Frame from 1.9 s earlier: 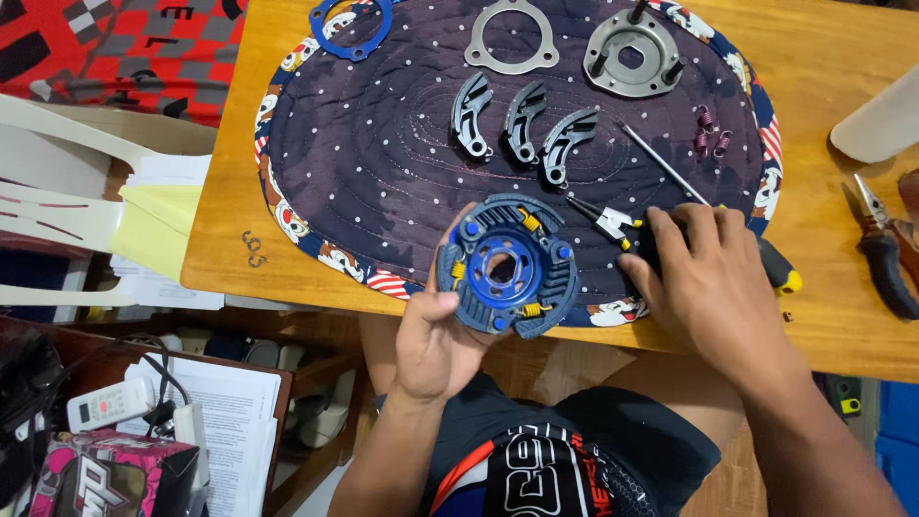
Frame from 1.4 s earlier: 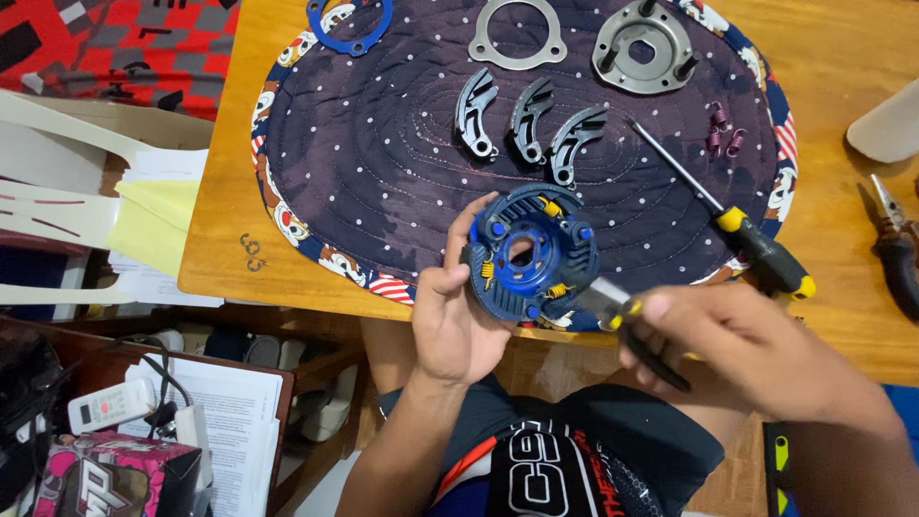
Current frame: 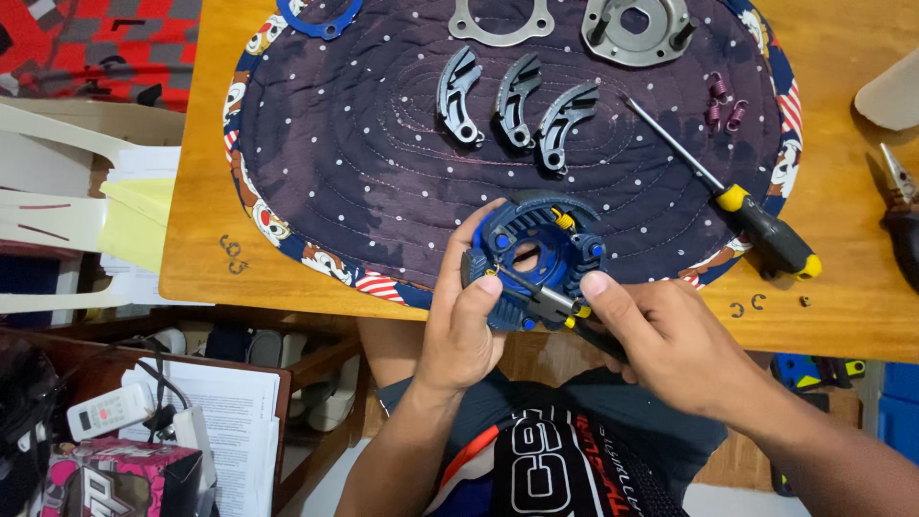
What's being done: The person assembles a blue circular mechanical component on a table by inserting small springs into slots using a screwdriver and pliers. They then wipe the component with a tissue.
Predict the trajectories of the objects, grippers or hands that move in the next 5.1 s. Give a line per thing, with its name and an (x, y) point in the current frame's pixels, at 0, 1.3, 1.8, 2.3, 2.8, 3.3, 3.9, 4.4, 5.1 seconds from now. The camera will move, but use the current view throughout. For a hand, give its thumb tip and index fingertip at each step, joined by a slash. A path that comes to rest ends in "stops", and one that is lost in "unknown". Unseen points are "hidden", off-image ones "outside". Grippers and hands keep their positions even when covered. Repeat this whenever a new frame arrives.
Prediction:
left hand: (495, 275)/(499, 203) (510, 281)/(513, 205) (507, 280)/(518, 211) (501, 273)/(512, 211) (511, 261)/(518, 206) (503, 249)/(516, 197) (500, 251)/(514, 192) (504, 252)/(515, 193) (504, 244)/(514, 193)
right hand: (588, 279)/(621, 361) (610, 285)/(606, 364) (617, 289)/(597, 374) (614, 294)/(589, 385) (606, 277)/(592, 381) (608, 277)/(586, 377) (612, 287)/(586, 374) (607, 282)/(587, 369) (569, 276)/(577, 364)

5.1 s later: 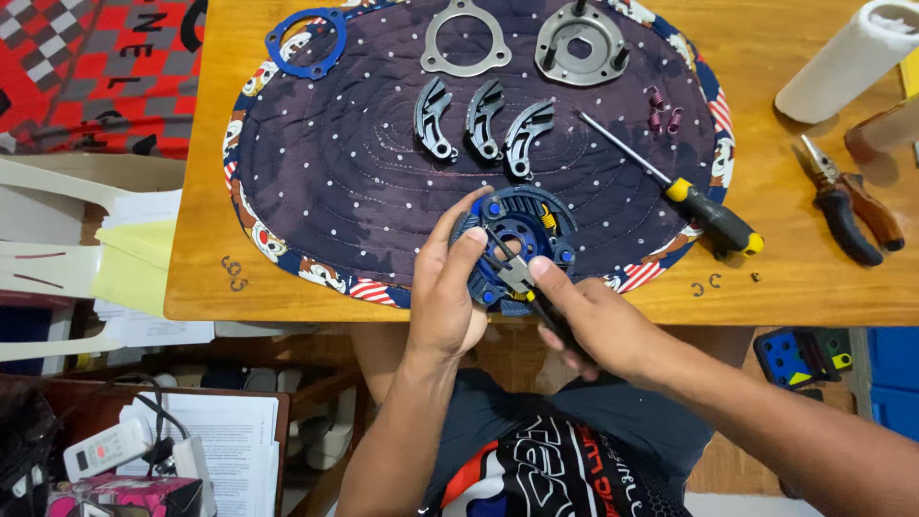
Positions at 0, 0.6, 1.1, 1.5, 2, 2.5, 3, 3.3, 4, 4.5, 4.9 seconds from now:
blue circular clutch assembly with yellow springs: (514, 248) (476, 249) (487, 259) (487, 260) (486, 260) (492, 254) (478, 253) (476, 242) (480, 232) (501, 289) (499, 268)
black-handled circlip pliers with yellow bands: (531, 287) (589, 234) (570, 223) (570, 223) (570, 223) (570, 223) (570, 223) (570, 223) (570, 223) (570, 223) (573, 232)
screwdriver with black and yellow handle: (673, 187) (673, 187) (684, 177) (549, 149) (523, 154) (643, 97) (668, 160) (654, 179) (644, 190) stops
left hand: (480, 231)/(488, 191) (410, 209)/(455, 201) (439, 218)/(467, 207) (445, 212)/(473, 208) (443, 209)/(475, 211) (443, 210)/(472, 211) (416, 220)/(457, 190) (401, 208)/(447, 183) (373, 232)/(425, 195) (414, 235)/(490, 215) (424, 215)/(491, 196)
right hand: (545, 261)/(562, 346) (601, 259)/(630, 224) (677, 206)/(699, 185) (508, 188)/(515, 148) (495, 192)/(500, 161) (583, 142)/(588, 115) (663, 193)/(686, 188) (658, 208)/(681, 198) (470, 322)/(545, 159) (512, 375)/(522, 258) (546, 338)/(528, 203)

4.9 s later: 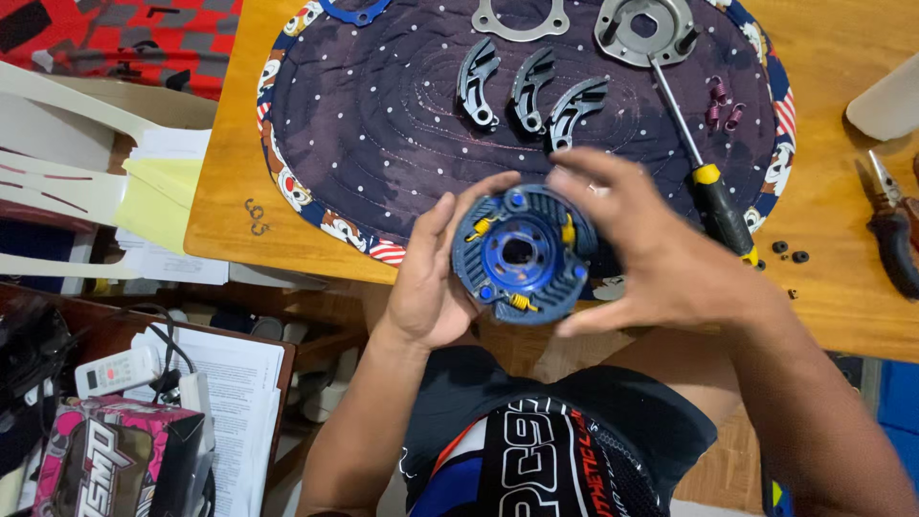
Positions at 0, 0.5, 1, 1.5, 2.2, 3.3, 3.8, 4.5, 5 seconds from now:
blue circular clutch assembly with yellow springs: (520, 254) (489, 225) (488, 227) (491, 227) (497, 234) (498, 232) (504, 232) (498, 231) (496, 232)
black-handled circlip pliers with yellow bands: (602, 218) (602, 228) (612, 231) (599, 287) (532, 273) (525, 286) (529, 284) (529, 275) (519, 281)
left hand: (444, 194)/(515, 178) (408, 196)/(472, 155) (413, 208)/(460, 160) (431, 239)/(470, 165) (445, 237)/(475, 169) (465, 235)/(475, 168) (468, 226)/(481, 170) (466, 218)/(473, 169) (456, 220)/(471, 174)
right hand: (566, 330)/(558, 183) (582, 264)/(630, 207) (614, 264)/(642, 218) (645, 282)/(597, 301) (556, 254)/(544, 314) (560, 255)/(553, 341) (560, 266)/(560, 337) (558, 257)/(569, 334) (554, 266)/(549, 348)

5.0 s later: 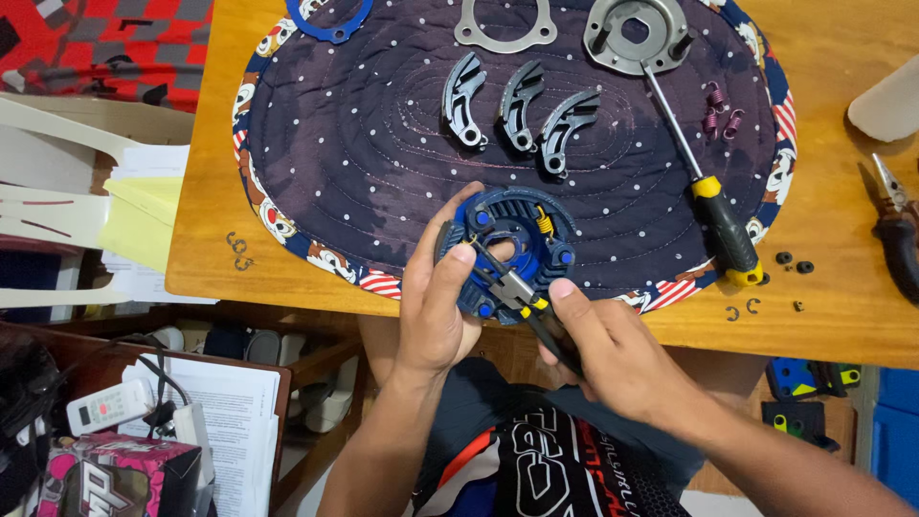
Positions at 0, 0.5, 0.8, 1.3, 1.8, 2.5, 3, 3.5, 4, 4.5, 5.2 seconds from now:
blue circular clutch assembly with yellow springs: (505, 253) (509, 256) (504, 255) (462, 250) (468, 267) (459, 253) (457, 256) (457, 255) (439, 244) (444, 222) (459, 208)
black-handled circlip pliers with yellow bands: (530, 304) (533, 303) (523, 305) (591, 271) (516, 309) stops
screwdriver with black and yellow handle: (702, 182) (702, 182) (702, 182) (702, 182) (724, 175) (407, 165) (372, 195) (634, 138) (640, 195) (703, 149) (703, 149)
left hand: (464, 243)/(477, 190) (471, 244)/(481, 193) (465, 241)/(479, 191) (372, 211)/(435, 197) (395, 224)/(446, 217) (387, 213)/(439, 209) (385, 212)/(439, 208) (381, 224)/(433, 203) (334, 220)/(403, 187) (308, 245)/(409, 190) (470, 380)/(456, 309)
right hand: (565, 285)/(558, 368) (560, 287)/(567, 364) (556, 286)/(550, 367) (609, 274)/(649, 224) (694, 183)/(704, 177) (444, 176)/(445, 126) (425, 191)/(418, 136) (623, 167)/(630, 125) (597, 200)/(631, 128) (430, 318)/(410, 124) (496, 203)/(395, 119)

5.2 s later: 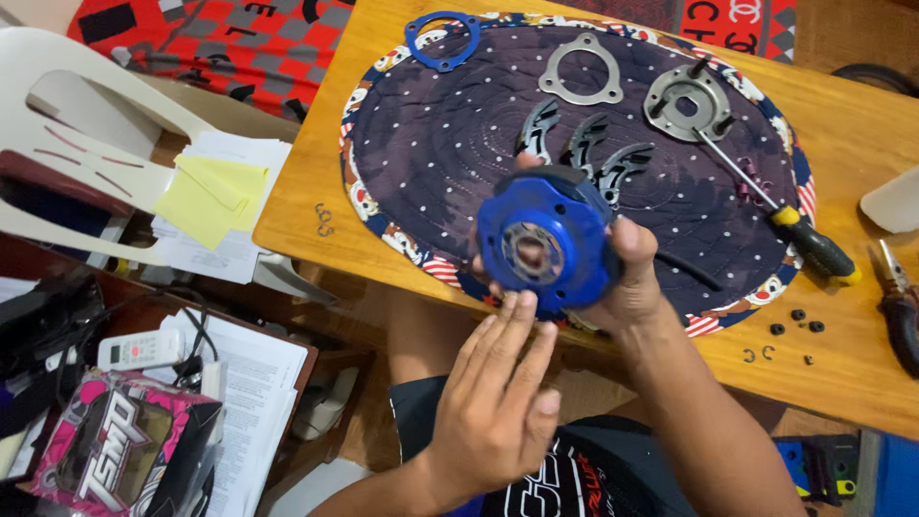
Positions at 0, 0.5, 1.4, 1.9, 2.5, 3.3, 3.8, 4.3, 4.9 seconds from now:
blue circular clutch assembly with yellow springs: (543, 241) (475, 165) (473, 155) (473, 155) (473, 155) (473, 155) (473, 155) (473, 155) hidden
left hand: (544, 389)/(539, 324) (507, 365)/(487, 391) (373, 222)/(368, 210) (370, 280)/(368, 278) (829, 432)/(825, 440) outside outside outside (600, 495)/(606, 488)
right hand: (619, 230)/(514, 158) (450, 208)/(482, 80) (801, 494)/(793, 442) (865, 515)/(836, 475) outside outside outside outside (850, 484)/(833, 513)

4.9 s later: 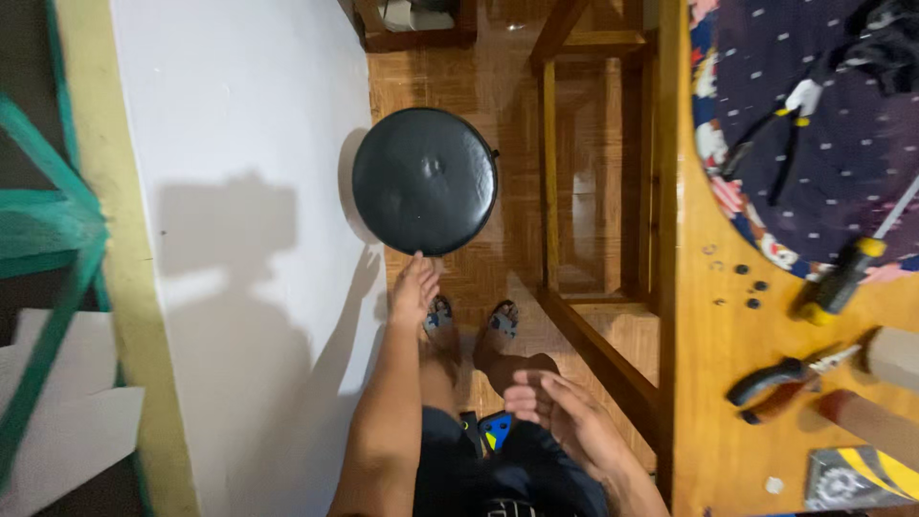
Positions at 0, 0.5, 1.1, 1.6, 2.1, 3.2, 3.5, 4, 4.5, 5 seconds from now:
round black rolling stool: (424, 181) (425, 193) (430, 319) (436, 347) (439, 325) (421, 279) (416, 266) (407, 307) (395, 287) (410, 167)
left hand: (419, 244)/(424, 251) (410, 237)/(410, 244) (411, 351)/(407, 354) (417, 378)/(404, 375) (426, 274)/(414, 268) unknown
right hand: (549, 377)/(519, 376) (557, 379)/(529, 383) (536, 398)/(514, 407) (529, 368)/(514, 374) (480, 224)/(477, 227) (456, 163)/(455, 164) (465, 165)/(465, 165) (487, 195)/(485, 197) (486, 396)/(482, 390) (670, 252)/(679, 244)

